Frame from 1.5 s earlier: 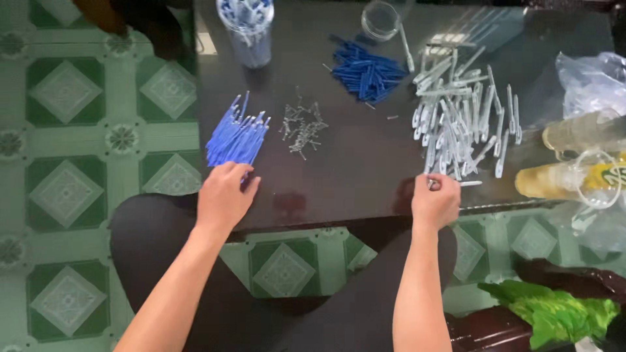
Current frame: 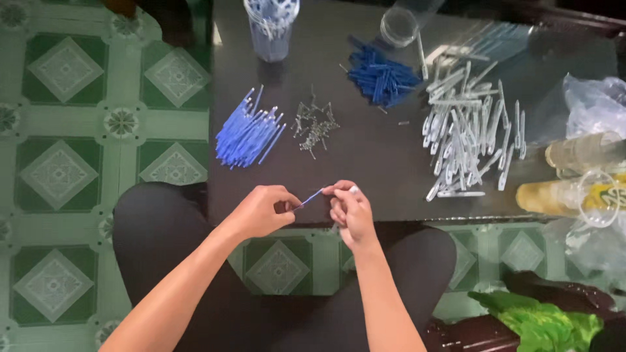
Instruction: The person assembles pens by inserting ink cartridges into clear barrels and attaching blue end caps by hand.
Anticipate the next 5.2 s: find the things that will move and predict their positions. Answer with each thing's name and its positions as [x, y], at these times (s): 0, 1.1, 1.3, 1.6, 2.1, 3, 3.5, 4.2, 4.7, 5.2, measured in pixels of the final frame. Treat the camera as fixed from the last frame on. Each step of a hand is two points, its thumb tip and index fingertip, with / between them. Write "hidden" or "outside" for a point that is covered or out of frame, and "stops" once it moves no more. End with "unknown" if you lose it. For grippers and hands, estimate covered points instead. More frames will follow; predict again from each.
clear pen barrel: [352, 192] [335, 198] [334, 198] [352, 205] [344, 174] [320, 174] [247, 122] [248, 129] [253, 139] [261, 151]
blue ink cartridge: [309, 199] [306, 200] [305, 201] [304, 193] [308, 195] [296, 197] [266, 158] [280, 167] [288, 172] [296, 184]
blue end cap: hidden hidden hidden hidden hidden hidden hidden [315, 182] [320, 186] [320, 197]
left hand: [288, 213]/[299, 204] [298, 205]/[308, 193] [301, 205]/[309, 196] [294, 199]/[305, 191] [295, 203]/[304, 195] [299, 203]/[303, 190] [268, 158]/[267, 150] [276, 160]/[275, 150] [282, 164]/[282, 157] [290, 176]/[290, 169]
right hand: [336, 190]/[334, 187] [318, 197]/[317, 195] [316, 197]/[316, 194] [366, 180]/[349, 175] [337, 187]/[342, 171] [309, 186]/[314, 184] [378, 97]/[383, 99] [317, 195]/[318, 187] [321, 192]/[314, 184] [315, 199]/[320, 198]

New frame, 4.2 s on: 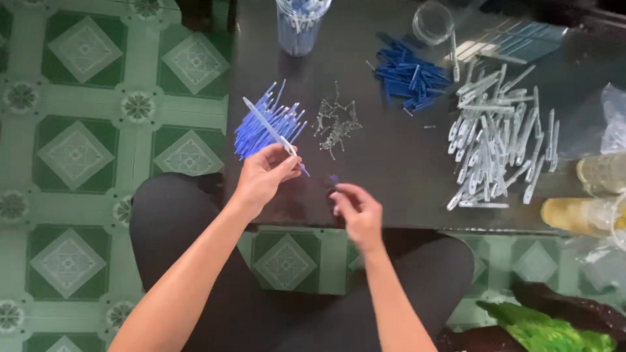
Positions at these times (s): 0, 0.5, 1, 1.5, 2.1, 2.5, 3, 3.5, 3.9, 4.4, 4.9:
clear pen barrel: [270, 126] [273, 136] [281, 150] [281, 155] [292, 167] [301, 163] hidden hidden hidden hidden hidden
blue ink cartridge: [299, 165] [307, 171] [315, 184] [317, 185] hidden hidden hidden hidden hidden hidden hidden
blue end cap: [334, 183] [338, 187] [337, 198] [333, 198] [325, 194] [323, 197] hidden hidden hidden hidden hidden
clear pen barrel: hidden hidden hidden hidden hidden hidden hidden hidden hidden [503, 179] [403, 186]
left hand: [295, 158]/[295, 148] [301, 163]/[302, 155] [309, 176]/[310, 169] [313, 179]/[313, 171] [320, 190]/[320, 186] [320, 190]/[319, 185] outside/[219, 22] unknown
right hand: [334, 196]/[336, 188] [339, 194]/[333, 185] [332, 200]/[337, 199] [325, 198]/[330, 196] [321, 198]/[322, 197] [316, 196]/[315, 196] [321, 200]/[316, 201] [424, 174]/[423, 172] [457, 155]/[463, 159] [494, 171]/[497, 171] [436, 165]/[423, 164]

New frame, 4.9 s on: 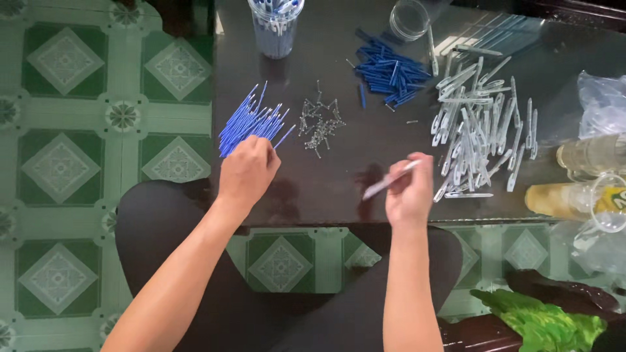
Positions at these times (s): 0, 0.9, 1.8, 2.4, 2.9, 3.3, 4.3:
clear pen barrel: [390, 180] [354, 203] [332, 197] [365, 159] [349, 173] [333, 178] [261, 123]
blue ink cartridge: [284, 138] [314, 191] [301, 194] [303, 184] [312, 194] [303, 196] [281, 177]
blue end cap: [362, 96] [362, 96] [362, 96] [362, 96] [362, 96] [362, 96] [354, 158]
left hand: [268, 155]/[266, 157] [296, 196]/[299, 193] [302, 198]/[308, 189] [295, 189]/[298, 185] [306, 200]/[308, 195] [306, 199]/[308, 187] [282, 160]/[277, 146]
right hand: [421, 158]/[408, 158] [337, 189]/[335, 174] [308, 198]/[310, 191] [370, 176]/[369, 172] [335, 182]/[335, 174] [314, 189]/[316, 186] [354, 162]/[356, 161]

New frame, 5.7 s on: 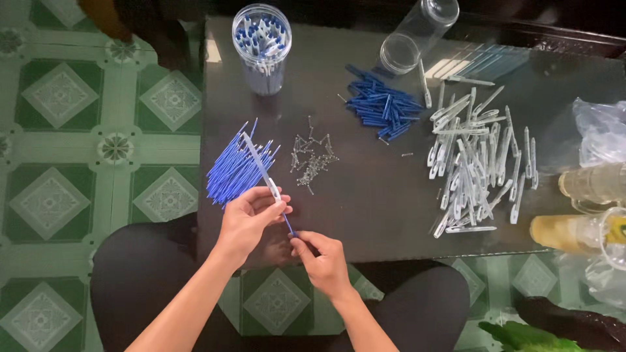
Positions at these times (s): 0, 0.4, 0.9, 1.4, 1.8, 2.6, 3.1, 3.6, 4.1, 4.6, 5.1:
clear pen barrel: [262, 168] [260, 168] [258, 168] [278, 195] [270, 191] [273, 197] [262, 151] [242, 26] hidden hidden hidden
blue end cap: [294, 237] [296, 236] [295, 236] [305, 231] [299, 227] [305, 224] hidden hidden hidden hidden hidden
clear pen barrel: hidden hidden hidden hidden hidden hidden hidden hidden hidden [458, 152] [393, 192]
left hand: [283, 202]/[281, 193] [282, 202]/[281, 192] [281, 201]/[280, 192] [302, 225]/[301, 214] [294, 209]/[294, 207] [295, 213]/[296, 216] [266, 186]/[275, 184] [243, 33]/[247, 34] [254, 127]/[239, 112] [259, 186]/[252, 180] [254, 177]/[256, 177]
right hand: [295, 242]/[290, 238] [293, 242]/[291, 241] [292, 242]/[292, 242] [297, 231]/[305, 232] [302, 236]/[303, 230] [308, 230]/[306, 226] [307, 230]/[303, 225] [309, 229]/[303, 227] [433, 178]/[431, 175] [446, 155]/[452, 157] [384, 206]/[390, 193]

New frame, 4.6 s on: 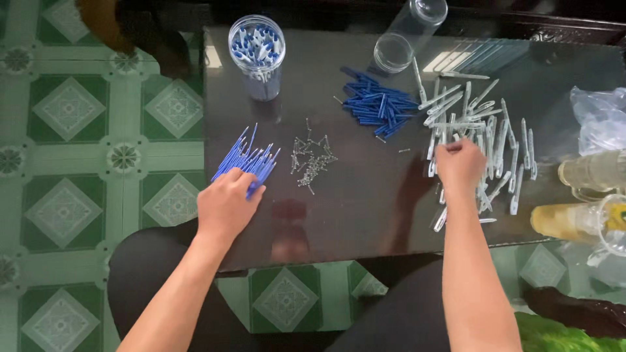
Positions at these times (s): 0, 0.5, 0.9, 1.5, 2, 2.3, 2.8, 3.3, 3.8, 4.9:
clear pen barrel: [454, 148] [390, 189] [356, 194] [342, 199] [337, 199] [322, 182] [347, 207] [341, 209] [335, 203] [319, 210]
blue ink cartridge: hidden [278, 163] [307, 223] [307, 227] [304, 225] [286, 213] [299, 224] [302, 227] [302, 222] [295, 237]
left hand: [260, 189]/[253, 184] [255, 181]/[257, 181] [284, 240]/[290, 235] [292, 242]/[301, 234] [300, 235]/[303, 223] [280, 223]/[286, 216] [291, 232]/[294, 229] [293, 233]/[296, 228] [294, 230]/[297, 224] [300, 246]/[301, 228]
right hand: [443, 151]/[448, 153] [382, 203]/[387, 191] [350, 199]/[347, 195] [334, 205]/[332, 202] [331, 203]/[331, 196] [317, 193]/[319, 188] [323, 219]/[318, 206] [314, 224]/[310, 219] [323, 214]/[314, 207] [317, 209]/[319, 206]

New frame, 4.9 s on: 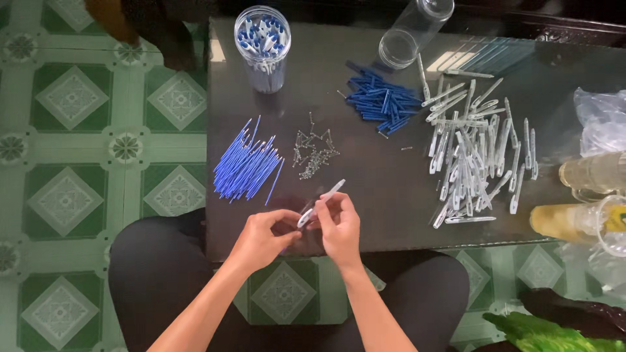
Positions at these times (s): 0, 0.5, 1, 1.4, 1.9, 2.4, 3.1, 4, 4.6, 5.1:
clear pen barrel: [321, 203] [290, 186] [268, 172] [260, 167] [243, 167] [247, 168] [274, 185] [283, 201] [266, 153] [254, 34]
blue ink cartridge: [296, 230] [292, 229] [285, 215] [284, 211] [281, 206] [285, 209] hidden hidden hidden hidden
blue end cap: hidden hidden [392, 113] [381, 142] [298, 221] [299, 222] [304, 218] [309, 222] hidden hidden
blue end cap: hidden hidden hidden hidden [304, 220] [304, 223] [310, 222] [312, 215] [361, 190] [354, 191]
left hand: [301, 239]/[303, 221] [296, 225]/[292, 200] [286, 206]/[277, 183] [282, 201]/[271, 179] [271, 194]/[259, 175] [276, 196]/[264, 178] [285, 202]/[284, 199] [300, 217]/[304, 211] [263, 180]/[265, 175] [223, 39]/[226, 40]
right hand: [319, 203]/[321, 200] [317, 170]/[318, 173] [383, 111]/[391, 115] [378, 144]/[375, 149] [304, 229]/[303, 233] [303, 229]/[303, 235] [305, 227]/[304, 232] [309, 221]/[306, 226] [361, 198]/[354, 194] [361, 197]/[359, 193]

